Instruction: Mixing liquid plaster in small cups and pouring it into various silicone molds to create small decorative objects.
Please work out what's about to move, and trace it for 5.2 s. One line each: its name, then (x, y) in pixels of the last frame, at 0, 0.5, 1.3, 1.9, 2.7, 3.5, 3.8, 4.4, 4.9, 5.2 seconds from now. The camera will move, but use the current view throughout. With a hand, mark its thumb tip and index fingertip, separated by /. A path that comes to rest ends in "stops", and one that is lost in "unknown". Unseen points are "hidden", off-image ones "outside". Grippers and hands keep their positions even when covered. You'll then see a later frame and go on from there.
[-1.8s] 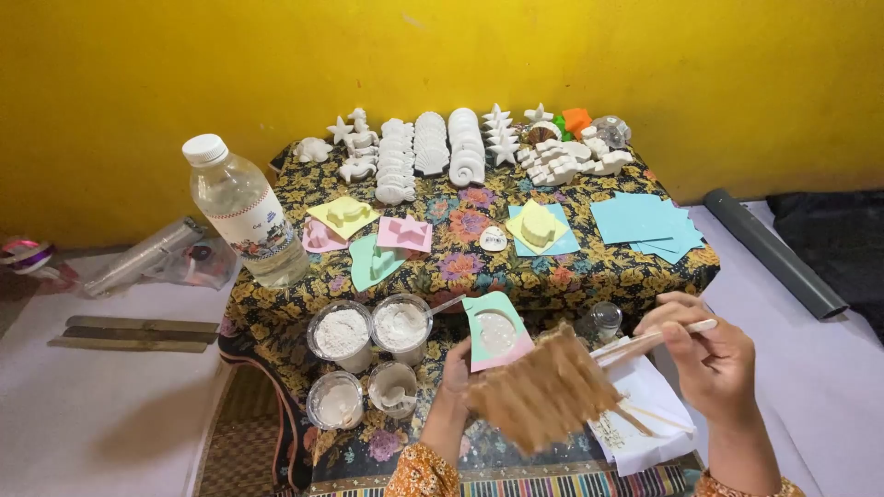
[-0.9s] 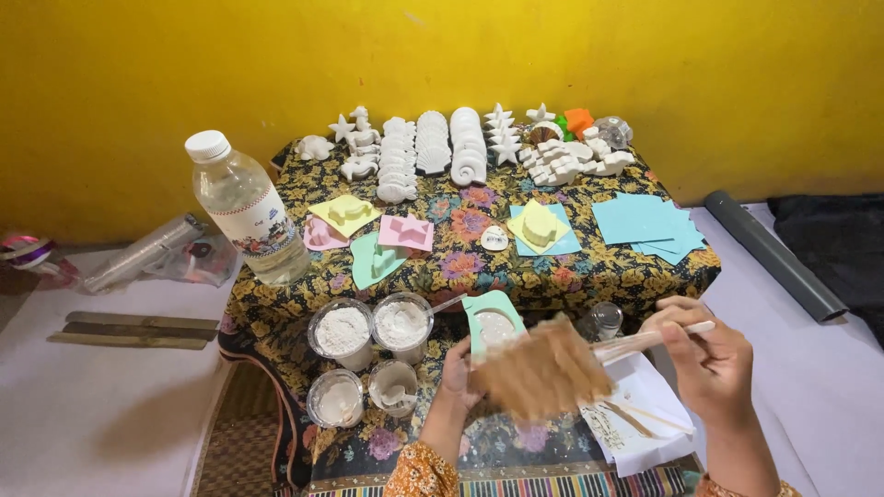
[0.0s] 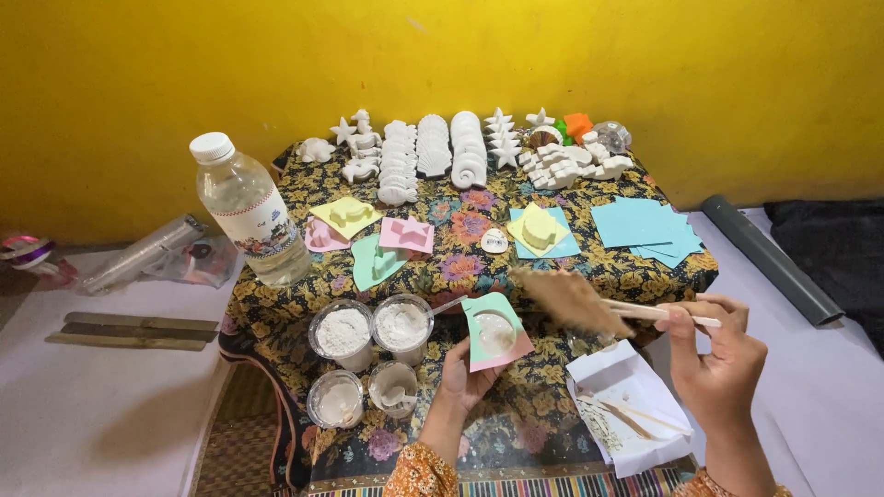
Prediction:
woven popsicle-stick hand fan: (570, 301) (559, 313) (575, 298) (550, 392) (548, 342) (581, 313) (567, 329) (548, 395) (546, 389) (545, 343)
right hand: (667, 316)/(664, 317) (659, 321)/(662, 314) (668, 318)/(674, 314) (682, 340)/(677, 350) (668, 330)/(668, 330) (678, 330)/(684, 332) (666, 333)/(667, 334) (674, 345)/(671, 344) (677, 346)/(671, 351) (663, 341)/(661, 341)

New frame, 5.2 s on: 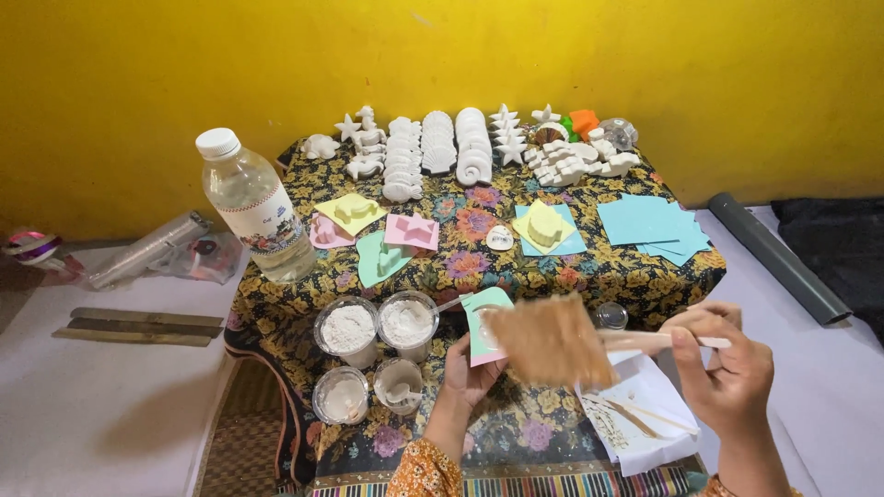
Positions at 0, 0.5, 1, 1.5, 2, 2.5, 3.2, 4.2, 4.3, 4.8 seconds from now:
woven popsicle-stick hand fan: (548, 341) (547, 386) (546, 384) (541, 404) (541, 392) (541, 382) (600, 302) (613, 294) (544, 390) (538, 399)
right hand: (668, 340)/(666, 340) (674, 343)/(672, 346) (679, 343)/(672, 348) (673, 356)/(666, 353) (671, 357)/(664, 360) (673, 362)/(667, 368) (673, 337)/(664, 348) (676, 330)/(669, 343) (679, 358)/(677, 369) (664, 358)/(659, 365)

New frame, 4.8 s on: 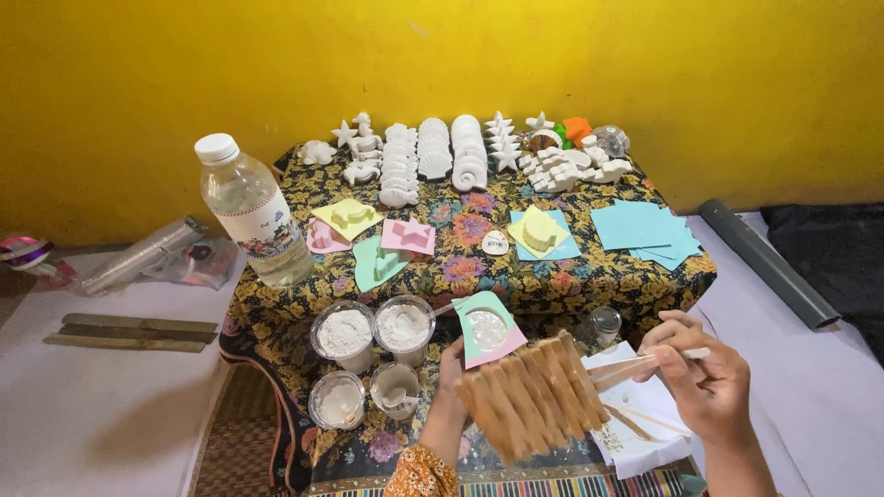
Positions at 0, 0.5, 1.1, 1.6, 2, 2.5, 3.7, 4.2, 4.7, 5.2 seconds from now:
woven popsicle-stick hand fan: (533, 398) (534, 423) (589, 304) (575, 315) (529, 406) (525, 413) (588, 307) (587, 305) (586, 301) (599, 298)
right hand: (656, 355)/(651, 362) (654, 363)/(649, 369) (656, 343)/(649, 352) (653, 352)/(648, 358) (650, 373)/(644, 379) (658, 379)/(653, 382) (646, 354)/(644, 361) (646, 352)/(644, 360) (661, 340)/(660, 344) (681, 328)/(685, 337)

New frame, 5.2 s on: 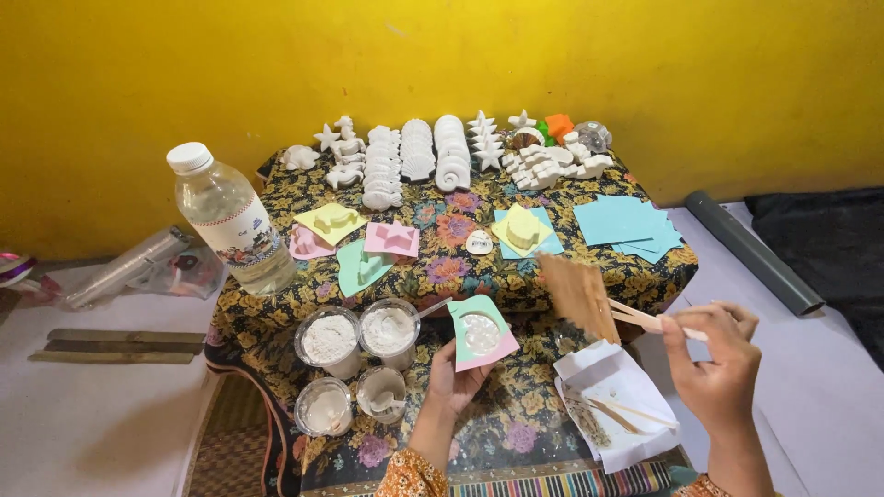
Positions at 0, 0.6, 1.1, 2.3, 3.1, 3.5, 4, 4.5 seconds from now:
woven popsicle-stick hand fan: (579, 297) (589, 307) (651, 184) (640, 216) stops
green and pink spiral shell mold: (479, 333) (492, 337) (493, 342) (499, 340) (501, 338) (494, 351) (484, 369) (548, 364)
light blue square sheet: (613, 221) (613, 221) (613, 221) (593, 212) (610, 212) (499, 339) (502, 345) (518, 385)
left hand: (459, 339)/(480, 333) (472, 341)/(493, 337) (475, 346)/(493, 339) (481, 342)/(502, 338) (480, 342)/(502, 341) (476, 348)/(498, 342) (486, 354)/(504, 350) (483, 350)/(487, 368)
right hand: (664, 323)/(669, 332) (683, 347)/(682, 342) (709, 225)/(715, 232) (592, 218)/(603, 235) (639, 240)/(631, 234) (538, 382)/(512, 357) (514, 384)/(497, 333) (583, 364)/(556, 357)

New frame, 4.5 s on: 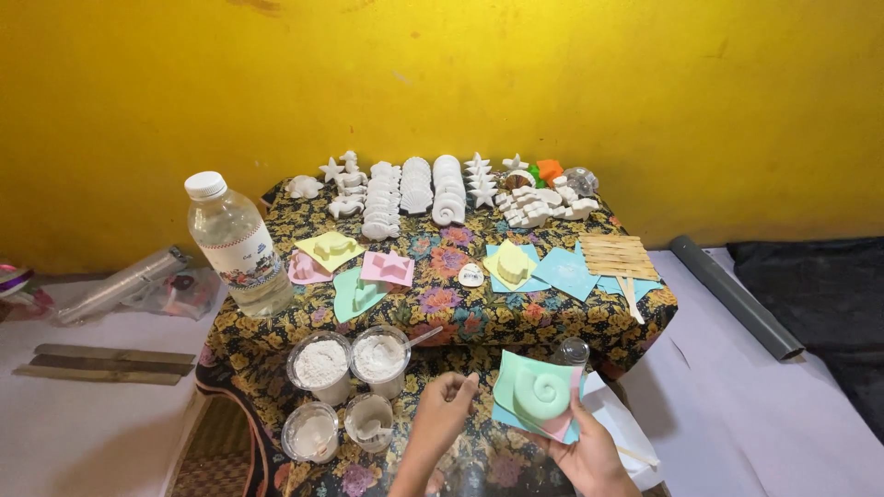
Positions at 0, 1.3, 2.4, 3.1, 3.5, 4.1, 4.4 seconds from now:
green and pink spiral shell mold: (539, 395) (509, 262) (549, 259) (512, 260) (513, 263) stops
light blue square sheet: (508, 416) (482, 268) (536, 278) (504, 279) (504, 285) stops
yellow silicone mold on blue sheet: (512, 265) (512, 265) (490, 265) (470, 263) stops
small white oval plaster piece: (471, 276) (471, 276) (447, 267) (435, 264) (434, 266) stops
left hand: (474, 377)/(478, 396) (522, 407)/(527, 401) (472, 282)/(465, 280) (450, 278)/(441, 276) (460, 288)/(446, 277) (521, 374)/(511, 349) (402, 496)/(392, 479)
right hand: (574, 396)/(547, 388) (525, 264)/(521, 269) (566, 254)/(571, 260) (525, 249)/(538, 261) (523, 261)/(536, 263) (516, 276)/(539, 259) (419, 451)/(429, 396)

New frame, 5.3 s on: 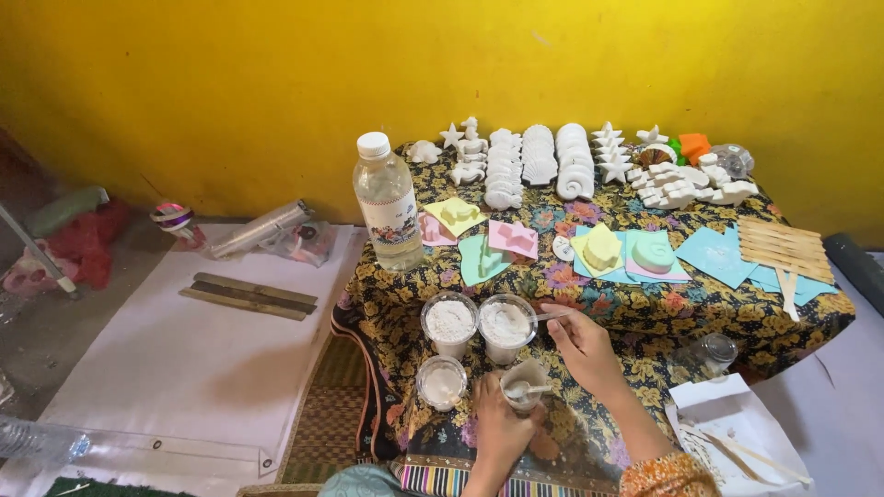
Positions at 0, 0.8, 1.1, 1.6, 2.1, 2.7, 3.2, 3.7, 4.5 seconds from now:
plastic mixing cup with stirrer: (524, 388) (524, 369) (526, 372) (519, 373) stops
clear plastic spoon: (544, 316) (530, 328) (536, 326) (538, 316) (545, 315) (543, 375) (541, 314) (534, 317) (537, 322)
left hand: (540, 408)/(513, 377) (542, 400)/(490, 332) (545, 399)/(486, 335) (540, 402)/(493, 343) (542, 402)/(515, 361) (542, 398)/(514, 358) (541, 400)/(497, 353) (539, 397)/(492, 344) (537, 397)/(490, 345)
right hand: (549, 326)/(542, 311) (545, 335)/(536, 326) (554, 319)/(544, 323) (574, 309)/(560, 314) (592, 307)/(577, 312) (564, 369)/(556, 375) (576, 322)/(562, 319) (545, 309)/(540, 318) (573, 312)/(560, 319)

